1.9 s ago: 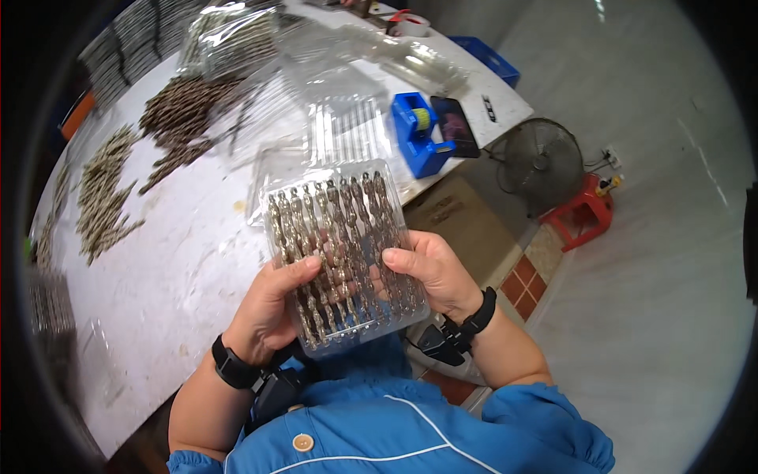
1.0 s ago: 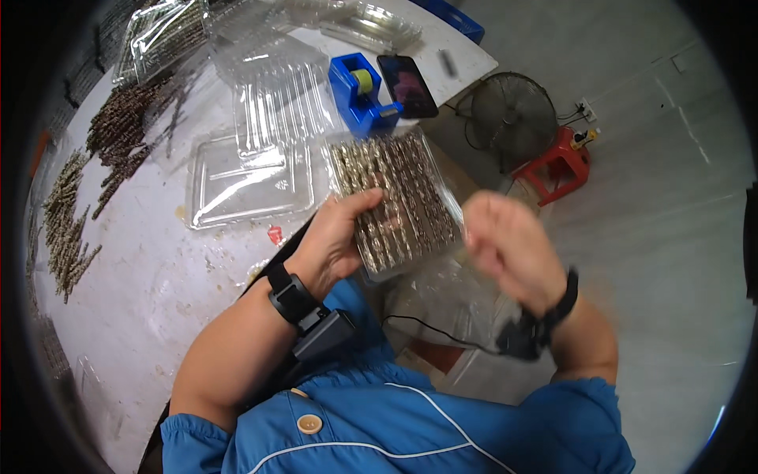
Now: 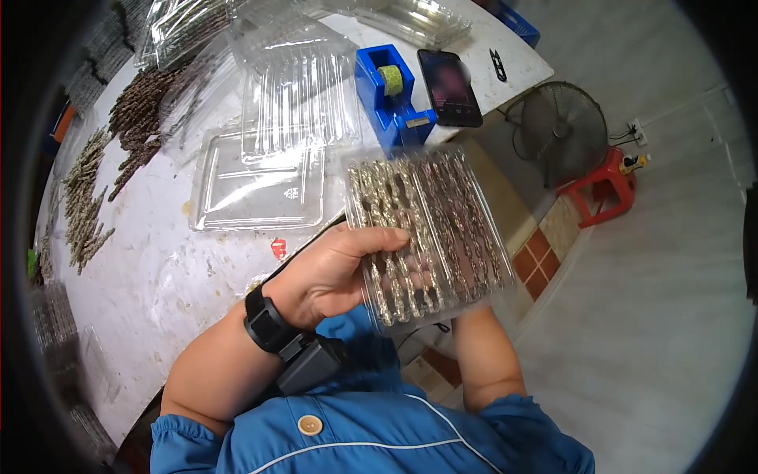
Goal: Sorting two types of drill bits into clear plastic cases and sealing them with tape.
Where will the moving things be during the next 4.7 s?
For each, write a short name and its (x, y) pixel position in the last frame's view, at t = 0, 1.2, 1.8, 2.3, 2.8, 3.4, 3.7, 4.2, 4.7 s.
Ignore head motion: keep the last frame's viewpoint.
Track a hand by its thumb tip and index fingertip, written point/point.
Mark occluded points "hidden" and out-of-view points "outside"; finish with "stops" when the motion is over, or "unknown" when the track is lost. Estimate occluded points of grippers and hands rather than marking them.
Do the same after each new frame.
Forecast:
clear case filled with gold and brown bits: (429, 235) (444, 259) (401, 257) (352, 292) (214, 289) (193, 298) (174, 259) outside outside
left hand: (402, 233)/(420, 235) (389, 287)/(421, 249) (374, 251)/(383, 232) (309, 284)/(332, 244) (192, 316)/(192, 277) (212, 370)/(210, 319) (198, 405)/(177, 322) (162, 368)/(145, 353) (165, 374)/(152, 358)
right hand: (445, 227)/(441, 207) (446, 161)/(436, 154) (411, 253)/(400, 248) (373, 342)/(351, 324) (272, 334)/(260, 305) (237, 350)/(220, 301) (213, 294)/(212, 248) outside outside

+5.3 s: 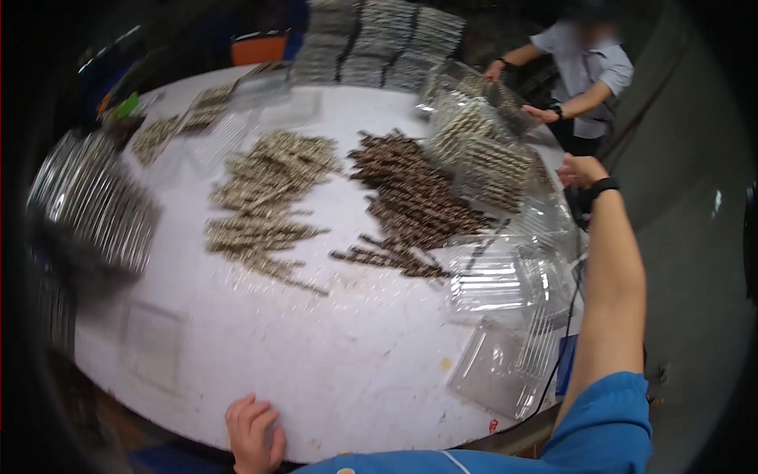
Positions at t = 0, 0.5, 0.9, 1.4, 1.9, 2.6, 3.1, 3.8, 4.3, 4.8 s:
clear grooved plastic tray: (488, 278) (488, 278) (488, 278) (483, 298) (445, 277) (318, 405) (324, 393) (318, 389) (320, 392) (318, 395)
clear grooved plastic tray: (542, 338) (542, 338) (542, 338) (542, 338) (542, 338) (542, 338) (542, 338) (555, 359) (533, 283) (533, 285)
left hand: (278, 428)/(272, 415) (273, 420)/(267, 421) (273, 414)/(270, 416) (283, 413)/(278, 414) (293, 425)/(262, 405) (316, 448)/(309, 434) (302, 444)/(293, 429) (296, 440)/(291, 426) (303, 443)/(296, 428) (306, 444)/(300, 430)
right hand: (560, 155)/(558, 164) (433, 266)/(435, 259) (507, 289)/(504, 287) (499, 326)/(509, 314) (477, 329)/(478, 326) (397, 269)/(414, 269) (583, 306)/(570, 295) (547, 378)/(554, 367) (535, 318)/(541, 290) (456, 272)/(462, 260)

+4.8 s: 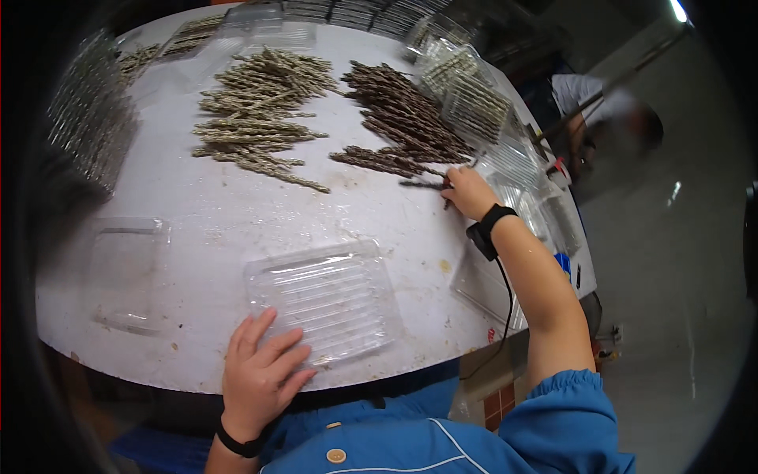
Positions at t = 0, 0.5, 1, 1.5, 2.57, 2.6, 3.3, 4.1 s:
clear grooved plastic tray: (322, 303) (320, 306) (304, 287) (314, 307) (349, 328) stops
bunch of dark brown twisted bits: (377, 161) (368, 159) (354, 145) (404, 199) (371, 225) (371, 221) (339, 252) (362, 230)
left hand: (306, 372)/(299, 353) (311, 376)/(301, 357) (283, 358)/(279, 343) (299, 379)/(290, 368) (293, 328)/(306, 294) (292, 328)/(306, 294) (299, 327)/(292, 288) (293, 326)/(299, 293)
right hand: (443, 193)/(448, 182) (392, 171)/(401, 157) (375, 173)/(371, 168) (420, 236)/(412, 232) (384, 258)/(391, 250) (387, 254)/(394, 250) (367, 281)/(373, 262) (383, 254)/(392, 246)

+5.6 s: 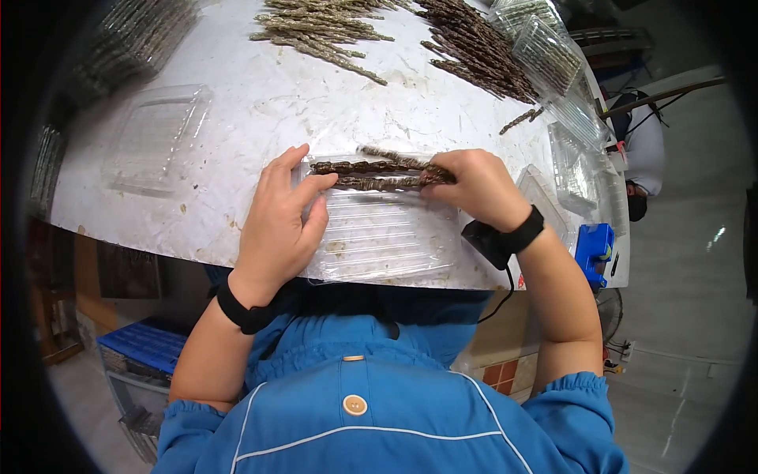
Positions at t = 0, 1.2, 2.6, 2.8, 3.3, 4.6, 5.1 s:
bunch of dark brown twisted bits: (385, 173) (372, 172) (372, 169) (375, 169) (372, 169) (365, 169) (377, 175)
left hand: (315, 201)/(329, 177) (312, 207)/(333, 175) (316, 234)/(329, 187) stops
right hand: (429, 191)/(436, 179) (445, 134)/(452, 129) (424, 167)/(423, 158) (435, 169)/(438, 166) (429, 168)/(432, 168) (425, 172)/(431, 172) (525, 115)/(520, 110)

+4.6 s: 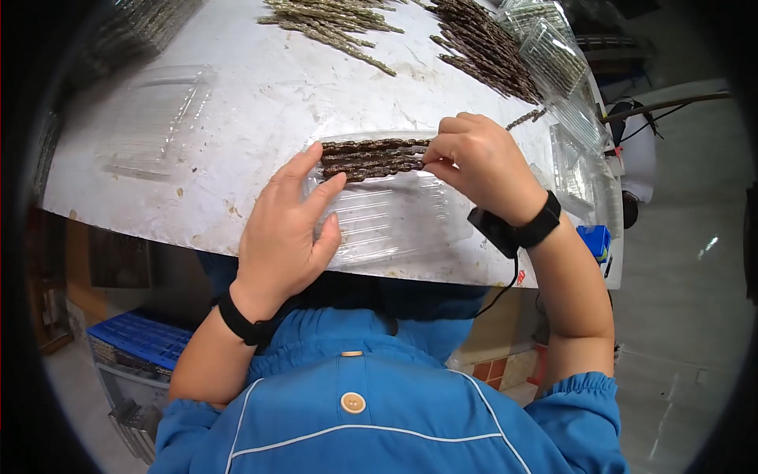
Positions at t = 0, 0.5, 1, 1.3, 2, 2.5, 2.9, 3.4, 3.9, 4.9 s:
single dark brown twisted bit: (525, 118) (527, 121) (494, 137) (423, 136) (387, 175) stops
bunch of gold twisted bits: hidden hidden hidden hidden hidden hidden (349, 47) (353, 56) (356, 56) (407, 173)
left hand: (325, 219)/(339, 180) (320, 220)/(337, 180) (322, 222)/(338, 181) (336, 222)/(337, 156) (330, 233)/(339, 191) (333, 233)/(345, 185) (344, 240)/(353, 194) (344, 240)/(353, 199) (340, 234)/(350, 194) (336, 258)/(350, 199)
right hand: (433, 166)/(439, 166) (529, 116)/(525, 111) (495, 160)/(495, 153) (492, 168)/(482, 155) (465, 179)/(466, 174) (484, 61)/(488, 67) (336, 44)/(362, 36) (390, 33)/(395, 35) (395, 69)/(401, 60) (456, 199)/(455, 191)

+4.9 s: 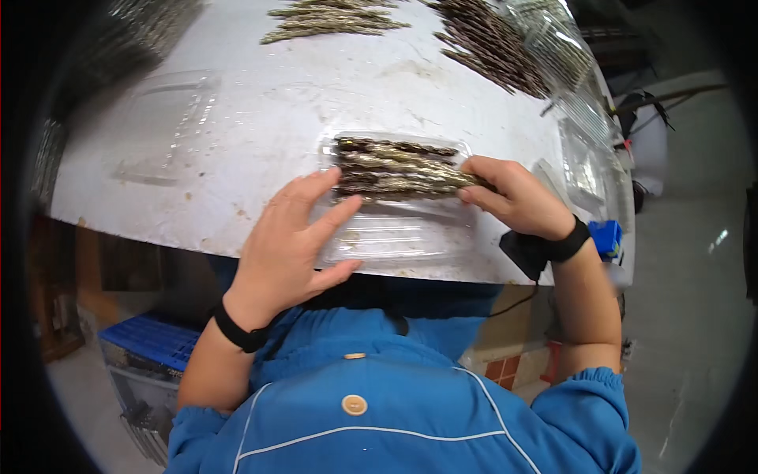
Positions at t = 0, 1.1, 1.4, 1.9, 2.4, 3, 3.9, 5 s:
clear grooved plastic tray: (396, 197) (392, 188) (397, 187) (389, 185) (392, 185) (392, 183) (393, 179) (387, 167)
bunch of gold twisted bits: (412, 169) (480, 111) (427, 174) (398, 200) (396, 198) (405, 191) (394, 201) (391, 189)
left hand: (344, 258)/(355, 198) (336, 250)/(350, 201) (340, 250)/(352, 201) (340, 249)/(339, 189) (334, 250)/(340, 212) (338, 247)/(345, 204) (329, 242)/(343, 219) (343, 244)/(350, 215)
right hand: (463, 194)/(462, 186) (494, 159)/(509, 159) (455, 196)/(458, 183) (443, 204)/(449, 191) (469, 180)/(482, 162) (454, 199)/(456, 184) (458, 217)/(463, 214) (383, 35)/(393, 33)

